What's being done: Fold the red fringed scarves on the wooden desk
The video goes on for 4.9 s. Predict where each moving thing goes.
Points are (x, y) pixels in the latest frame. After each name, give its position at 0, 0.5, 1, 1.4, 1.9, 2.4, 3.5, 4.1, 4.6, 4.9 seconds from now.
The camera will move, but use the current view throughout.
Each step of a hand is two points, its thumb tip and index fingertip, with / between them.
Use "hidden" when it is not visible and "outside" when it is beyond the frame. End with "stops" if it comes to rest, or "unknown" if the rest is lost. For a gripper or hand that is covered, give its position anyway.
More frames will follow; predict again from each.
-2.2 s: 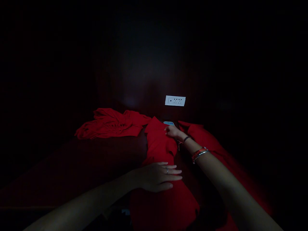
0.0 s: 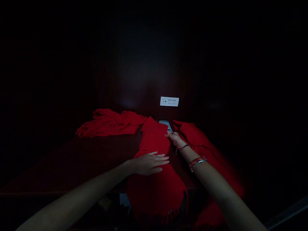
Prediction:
red fringed scarf: (156, 158) (155, 157) (154, 162) (154, 164) (156, 165) (155, 165) (155, 166) (154, 166) (155, 169) (157, 164)
left hand: (162, 170)/(171, 163) (160, 162)/(169, 156) (147, 149)/(143, 139) (138, 153)/(138, 153) (144, 148)/(142, 144) (144, 147)/(145, 144) (147, 149)/(146, 145) (138, 156)/(141, 144) (145, 158)/(143, 154) (147, 151)/(144, 145)

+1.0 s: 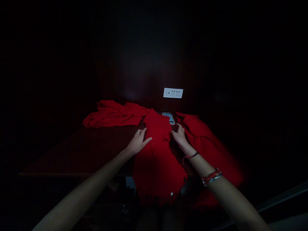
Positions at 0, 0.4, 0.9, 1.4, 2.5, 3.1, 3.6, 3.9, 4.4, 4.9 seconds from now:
red fringed scarf: (158, 151) (158, 153) (159, 154) (159, 154) (158, 155) (157, 155) (159, 158) (160, 153) (162, 155) (161, 152)
left hand: (151, 140)/(147, 130) (142, 143)/(142, 144) (148, 139)/(146, 135) (148, 138)/(148, 135) (151, 139)/(150, 136) (142, 146)/(145, 135) (149, 148)/(147, 144) (151, 142)/(148, 136) (155, 155)/(153, 143) (145, 149)/(147, 140)

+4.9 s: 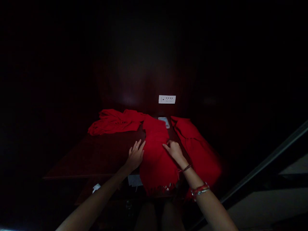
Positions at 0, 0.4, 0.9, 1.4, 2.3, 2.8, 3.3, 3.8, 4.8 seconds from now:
left hand: (144, 151)/(145, 143) (145, 152)/(147, 144) (150, 157)/(154, 151) (144, 147)/(145, 143) (145, 146)/(145, 139) (148, 144)/(147, 139) (151, 141)/(152, 141) (150, 141)/(146, 135) (145, 126)/(144, 126)
right hand: (165, 144)/(167, 144) (170, 144)/(169, 146) (171, 146)/(170, 142) (171, 142)/(172, 138) (169, 145)/(170, 137) (170, 145)/(170, 139) (169, 144)/(170, 139) (164, 136)/(167, 131) (163, 131)/(166, 124)

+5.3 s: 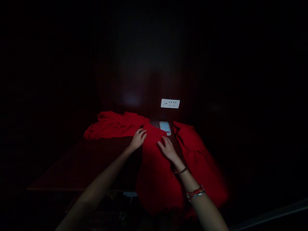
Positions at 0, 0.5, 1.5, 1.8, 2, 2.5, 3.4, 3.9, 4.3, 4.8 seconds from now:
left hand: (145, 135)/(146, 131) (147, 137)/(149, 135) (162, 134)/(160, 134) (143, 141)/(144, 141) (143, 144)/(143, 144) (145, 142)/(144, 142) (147, 147)/(145, 143) (146, 141)/(145, 141) (146, 139)/(145, 140) (145, 133)/(142, 133)
right hand: (158, 143)/(162, 137) (170, 163)/(175, 151) (174, 164)/(173, 157) (166, 159)/(167, 153) (165, 155)/(169, 150) (169, 156)/(171, 149) (166, 148)/(171, 140) (167, 159)/(169, 148) (156, 181)/(156, 167) (164, 145)/(168, 139)

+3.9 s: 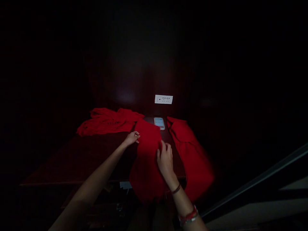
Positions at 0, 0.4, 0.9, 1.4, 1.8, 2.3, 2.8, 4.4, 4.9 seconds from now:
red fringed scarf: (148, 157) (150, 154) (151, 157) (156, 154) (196, 128) (188, 144) (188, 149) (190, 152) (190, 153)
left hand: (140, 136)/(139, 136) (141, 133)/(140, 134) (139, 128)/(137, 129) (144, 121)/(144, 113) (171, 95)/(175, 82) (170, 119)/(171, 113) unknown
right hand: (160, 151)/(162, 141) (150, 170)/(150, 158) (157, 138)/(162, 133) (163, 137)/(166, 125) (215, 100)/(218, 83) (195, 127)/(195, 120) (191, 128)/(192, 123) (207, 160)/(201, 147) (205, 145)/(201, 143)

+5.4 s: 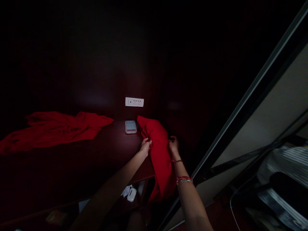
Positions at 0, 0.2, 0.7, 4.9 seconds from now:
red fringed scarf: (160, 150) (159, 151) (157, 151) (154, 140)
left hand: (151, 141)/(149, 137) (149, 142)/(148, 138) (147, 137)/(146, 131) (148, 120)/(147, 118)
right hand: (171, 141)/(171, 137) (173, 141)/(170, 137) (159, 132)/(162, 126) (147, 120)/(148, 119)

